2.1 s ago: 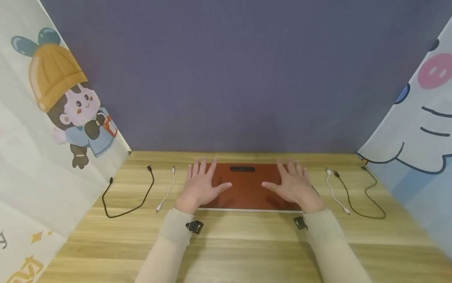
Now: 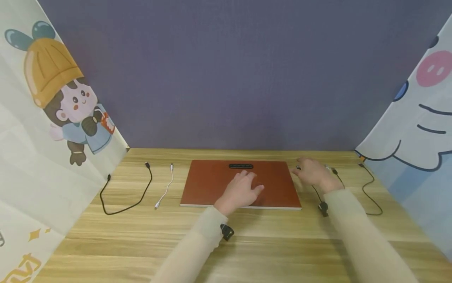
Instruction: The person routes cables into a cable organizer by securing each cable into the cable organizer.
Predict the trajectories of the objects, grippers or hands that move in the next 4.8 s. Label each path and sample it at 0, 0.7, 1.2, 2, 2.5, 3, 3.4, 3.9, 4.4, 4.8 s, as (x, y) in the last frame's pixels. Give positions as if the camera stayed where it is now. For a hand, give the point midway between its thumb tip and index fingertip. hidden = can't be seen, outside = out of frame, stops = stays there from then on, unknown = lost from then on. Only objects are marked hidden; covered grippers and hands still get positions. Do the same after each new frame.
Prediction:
short black USB cable: (314, 189) (314, 189) (314, 189) (315, 193) (310, 196) (307, 195) (304, 195) (297, 192) (294, 189) (290, 190)
left hand: (262, 182) (272, 186) (275, 187) (283, 190) (292, 192) (298, 192) (297, 189) (299, 188) (295, 187) (294, 191)

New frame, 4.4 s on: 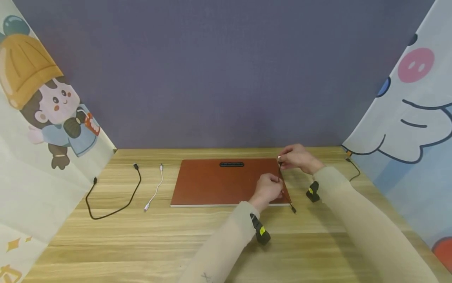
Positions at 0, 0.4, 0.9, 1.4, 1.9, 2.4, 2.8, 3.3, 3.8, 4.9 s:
short black USB cable: (284, 186) (281, 186) (272, 182) (265, 178) (258, 176) (248, 176) (243, 175) (237, 174) (235, 174) (233, 177)
left hand: (285, 184) (284, 187) (275, 194) (266, 195) (259, 194) (250, 194) (244, 193) (241, 191) (237, 191) (232, 193)
right hand: (281, 158) (280, 157) (277, 154) (270, 151) (262, 148) (251, 148) (244, 147) (239, 146) (236, 148) (233, 155)

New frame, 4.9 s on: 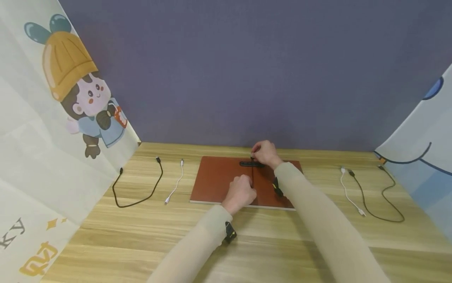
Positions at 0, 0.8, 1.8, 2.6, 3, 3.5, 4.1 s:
right hand: (254, 154) (253, 156) (253, 155) (267, 156) (282, 156) (300, 154) (330, 150)

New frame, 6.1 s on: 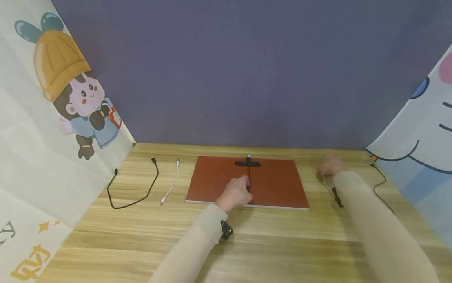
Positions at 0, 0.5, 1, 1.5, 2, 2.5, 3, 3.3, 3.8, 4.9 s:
short white USB cable: (328, 188) (324, 184) (317, 187) (309, 188) (299, 189) (298, 188) (301, 188) (303, 191) (297, 189) (279, 175)
left hand: (252, 194) (253, 193) (252, 193) (255, 191) (270, 187) (292, 194) (298, 190) (300, 190) (295, 187) (274, 188)
right hand: (326, 171) (313, 167) (296, 165) (285, 164) (273, 168) (273, 170) (277, 165) (278, 163) (278, 157) (274, 146)

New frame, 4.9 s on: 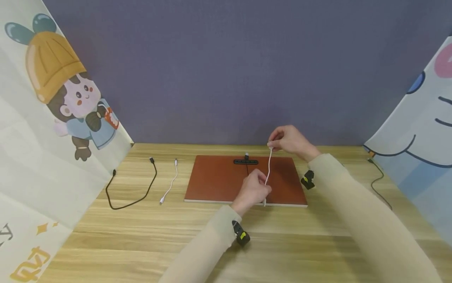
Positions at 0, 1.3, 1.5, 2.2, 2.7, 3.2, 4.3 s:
short white USB cable: (268, 174) (258, 174) (257, 174) (253, 174) stops
left hand: (271, 186) (259, 188) (258, 189) (258, 193) stops
right hand: (271, 143) (259, 147) (258, 146) (253, 151) (253, 152) (253, 153) (261, 148)

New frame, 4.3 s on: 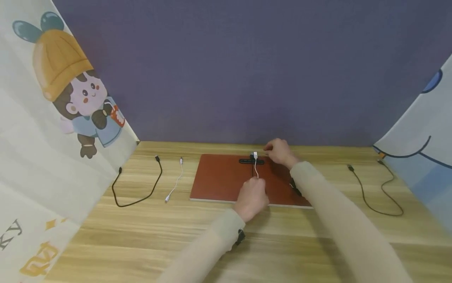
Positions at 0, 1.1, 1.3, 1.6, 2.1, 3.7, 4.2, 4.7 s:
long dark USB cable: (391, 215) (391, 215) (391, 215) (391, 215) (391, 215) (365, 215) (366, 218) (357, 218)
right hand: (267, 150) (311, 152) (319, 151) (335, 150) (349, 153) (349, 173) (335, 172) (319, 169)

